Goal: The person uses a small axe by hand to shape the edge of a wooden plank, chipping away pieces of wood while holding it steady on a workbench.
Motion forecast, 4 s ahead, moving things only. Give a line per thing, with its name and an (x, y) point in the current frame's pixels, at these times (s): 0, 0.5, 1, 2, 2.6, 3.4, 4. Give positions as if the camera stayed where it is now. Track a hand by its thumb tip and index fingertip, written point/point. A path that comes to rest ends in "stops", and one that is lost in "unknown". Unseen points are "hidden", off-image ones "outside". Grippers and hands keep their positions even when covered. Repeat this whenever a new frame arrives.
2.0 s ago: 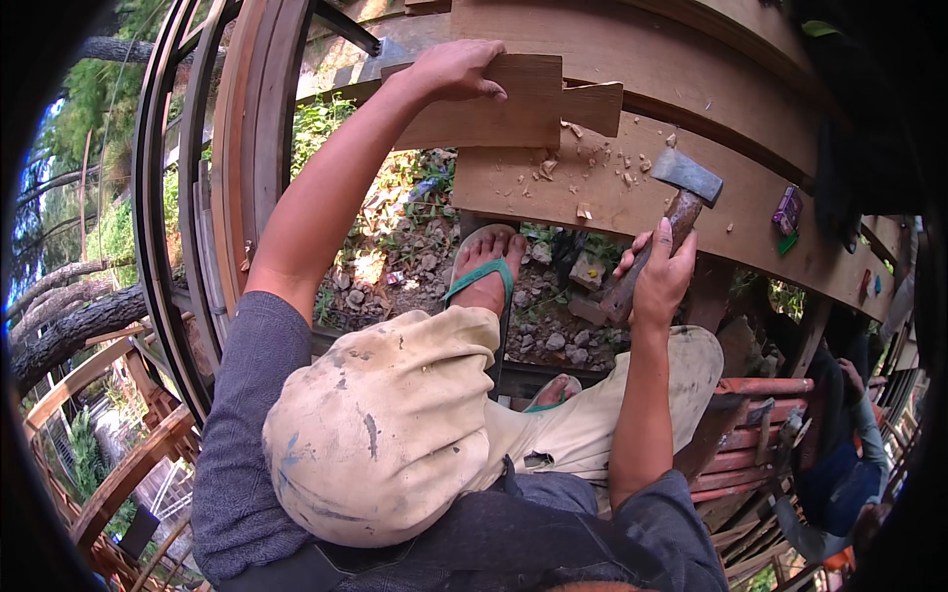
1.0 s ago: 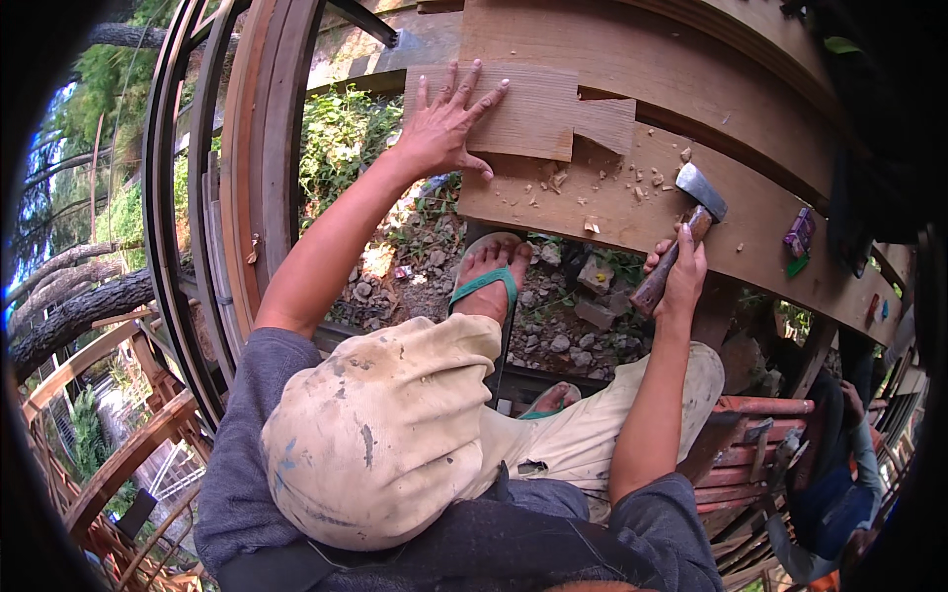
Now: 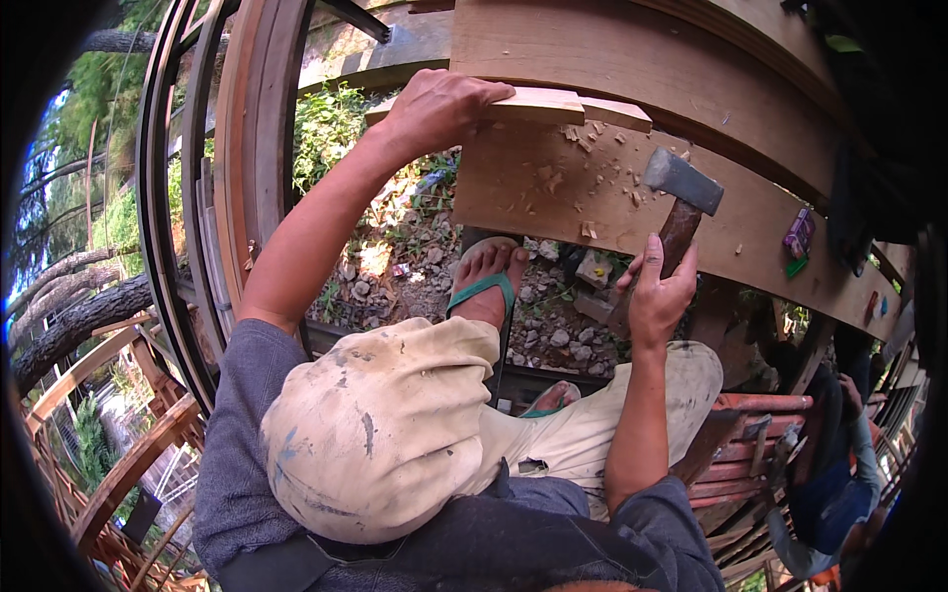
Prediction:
short wooden plank with dovetail end: (515, 105) (505, 64) (491, 164) (477, 188) (461, 284) (488, 240) (475, 240)
small axe with wooden handle: (675, 232) (621, 301) (634, 304) (715, 217) (727, 241) (630, 342) (684, 359)
left hand: (492, 124)/(509, 91) (470, 80)/(472, 48) (457, 177)/(468, 141) (454, 192)/(464, 173) (443, 296)/(464, 269) (463, 238)/(474, 225) (451, 238)/(460, 227)
right hand: (653, 232)/(654, 240) (604, 306)/(615, 303) (619, 315)/(633, 303) (703, 227)/(715, 231) (709, 245)/(718, 255) (598, 338)/(617, 326) (647, 342)/(662, 332)

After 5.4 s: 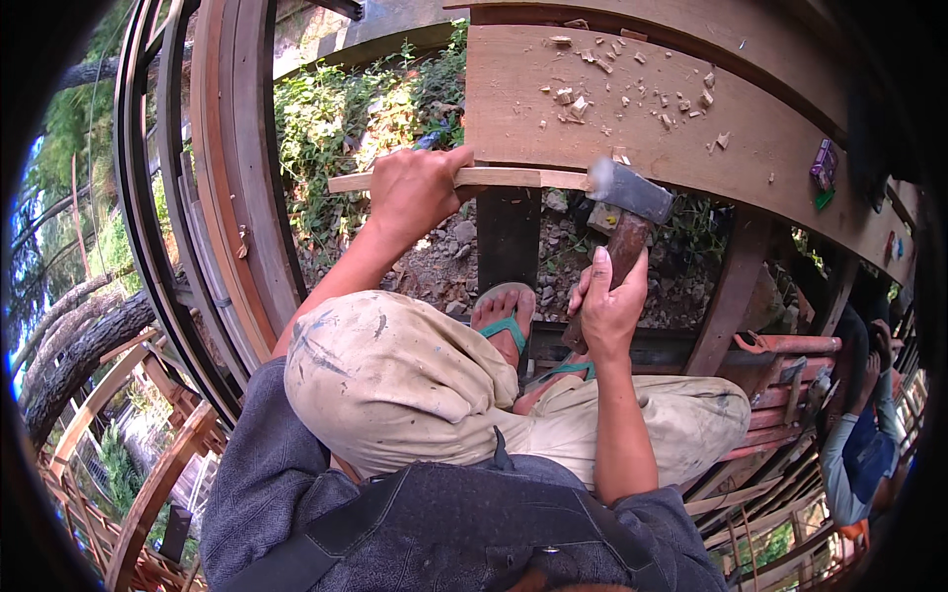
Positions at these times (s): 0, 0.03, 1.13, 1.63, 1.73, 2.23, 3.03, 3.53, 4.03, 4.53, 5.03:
short wooden plank with dovetail end: (481, 178) (482, 176) (474, 190) (474, 199) (470, 198) (471, 195) stops
small axe with wooden handle: (625, 244) (628, 236) (695, 294) (682, 315) (610, 289) (614, 289) (737, 312) (599, 284) (707, 292) (637, 284) (626, 286)
left hand: (479, 187)/(462, 169) (477, 186)/(459, 168) (447, 198)/(459, 178) (443, 212)/(455, 178) (454, 205)/(454, 178) (454, 197)/(454, 183) (447, 198)/(449, 182) (448, 195)/(450, 181) (454, 202)/(449, 179) (452, 199)/(455, 180) (448, 191)/(452, 179)
right hand: (598, 244)/(603, 241) (609, 241)/(615, 237) (649, 283)/(671, 273) (630, 291)/(654, 275) (587, 288)/(611, 275) (593, 292)/(619, 274) (665, 295)/(676, 292) (590, 286)/(615, 279) (652, 283)/(662, 277) (637, 292)/(662, 275) (597, 286)/(621, 276)

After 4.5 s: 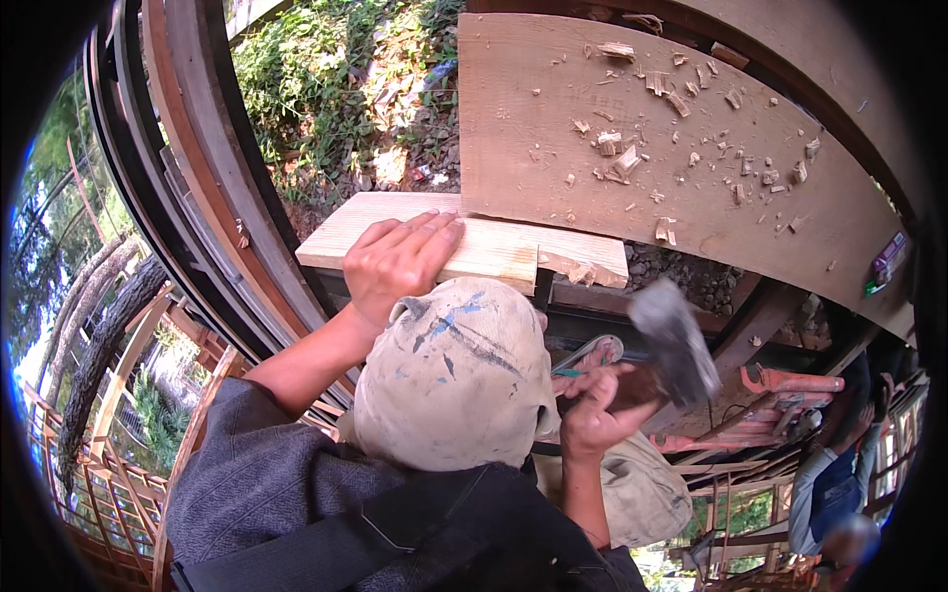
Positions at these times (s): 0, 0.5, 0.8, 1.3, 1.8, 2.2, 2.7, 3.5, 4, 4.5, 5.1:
small axe with wooden handle: (640, 385) (631, 370) (601, 348) (736, 440) (587, 346) (591, 343) (724, 414) (660, 389) (589, 329) (690, 405) (682, 387)
right hand: (635, 400)/(670, 375) (600, 372)/(631, 348) (589, 352)/(615, 339) (671, 401)/(682, 377) (573, 351)/(604, 335) (575, 349)/(619, 327) (668, 389)/(672, 368) (637, 382)/(635, 362) (574, 336)/(609, 312) (633, 372)/(646, 351) (607, 352)/(620, 339)

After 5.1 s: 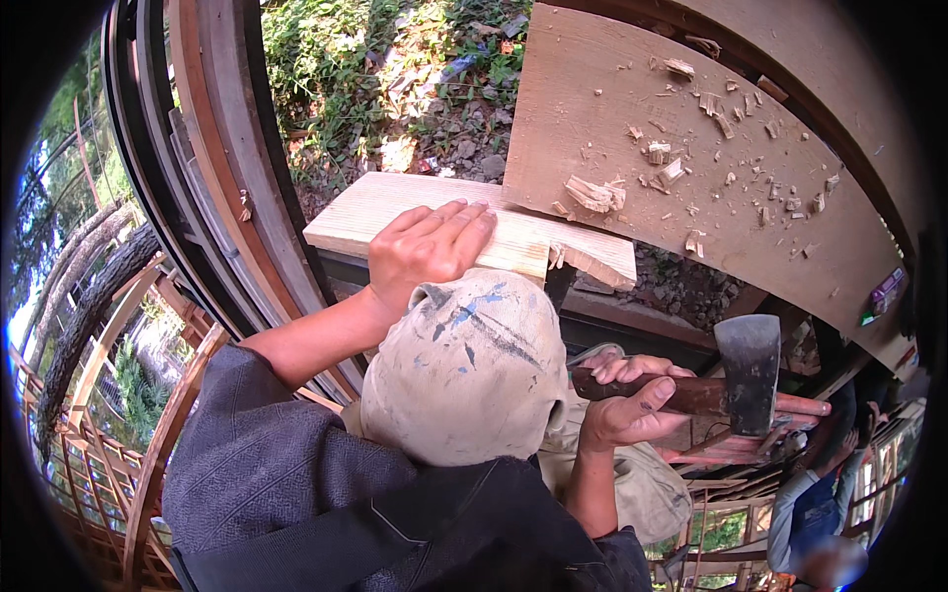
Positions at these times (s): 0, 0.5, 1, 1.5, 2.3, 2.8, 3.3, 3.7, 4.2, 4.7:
short wooden plank with dovetail end: (495, 234) (497, 233) (495, 238) (482, 232) (510, 211) (509, 208) (509, 205) (506, 207) (515, 218) (527, 221)
small axe with wooden handle: (696, 395) (594, 314) (601, 326) (564, 321) (578, 294) (582, 292) (583, 286) (587, 287) (591, 296) (643, 349)
left hand: (476, 234)/(481, 218) (473, 228)/(479, 215) (473, 233)/(479, 218) (464, 225)/(467, 216) (482, 216)/(491, 207) (482, 215)/(493, 201) (483, 211)/(493, 198) (482, 213)/(491, 200) (487, 223)/(501, 209) (491, 223)/(512, 209)
right hand: (630, 357)/(639, 345) (563, 325)/(584, 301) (579, 330)/(601, 316) (538, 333)/(571, 315) (556, 318)/(594, 299) (557, 315)/(598, 293) (559, 309)/(596, 292) (563, 311)/(603, 286) (563, 319)/(593, 301) (609, 359)/(629, 334)

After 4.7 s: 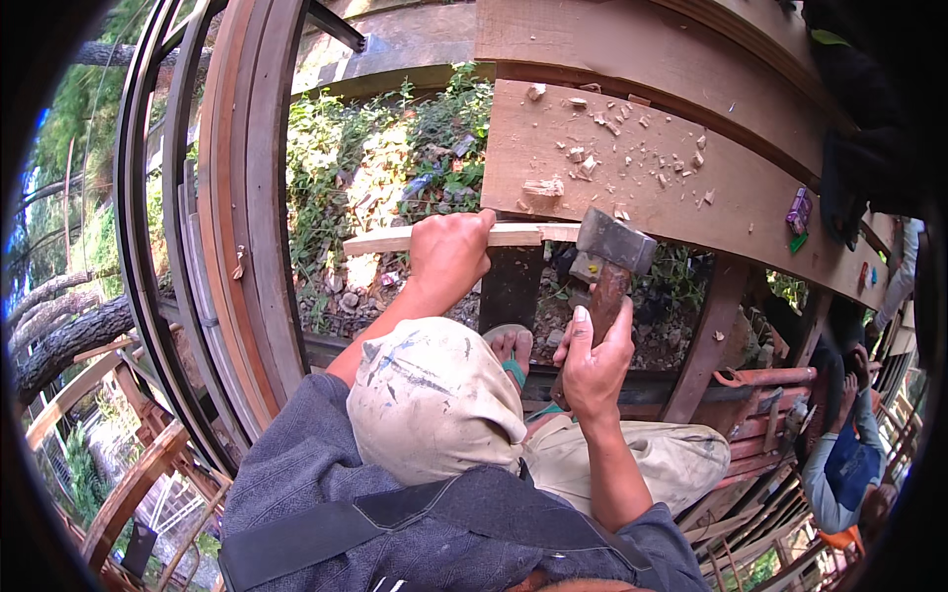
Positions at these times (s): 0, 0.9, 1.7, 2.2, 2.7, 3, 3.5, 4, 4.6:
short wooden plank with dovetail end: (496, 235) (493, 239) (493, 235) (486, 234) (465, 221) (470, 246) (576, 244) (634, 218) (602, 236)
small axe with wooden handle: (607, 290) (587, 291) (568, 268) (664, 256) (688, 190) (693, 201) stops
left hand: (470, 240)/(485, 228) (468, 242)/(482, 229) (463, 243)/(481, 229) (458, 239)/(468, 227) (465, 229)/(457, 214) (472, 254)/(469, 226) (567, 240)/(565, 219) (651, 186)/(634, 171) (596, 190)/(581, 174)
right hand: (583, 307)/(593, 288) (558, 299)/(582, 277) (552, 291)/(575, 269) (636, 262)/(639, 259) (676, 218)/(697, 197) (574, 253)/(599, 199) (651, 206)/(652, 168) (631, 253)/(624, 215) (624, 262)/(619, 228)

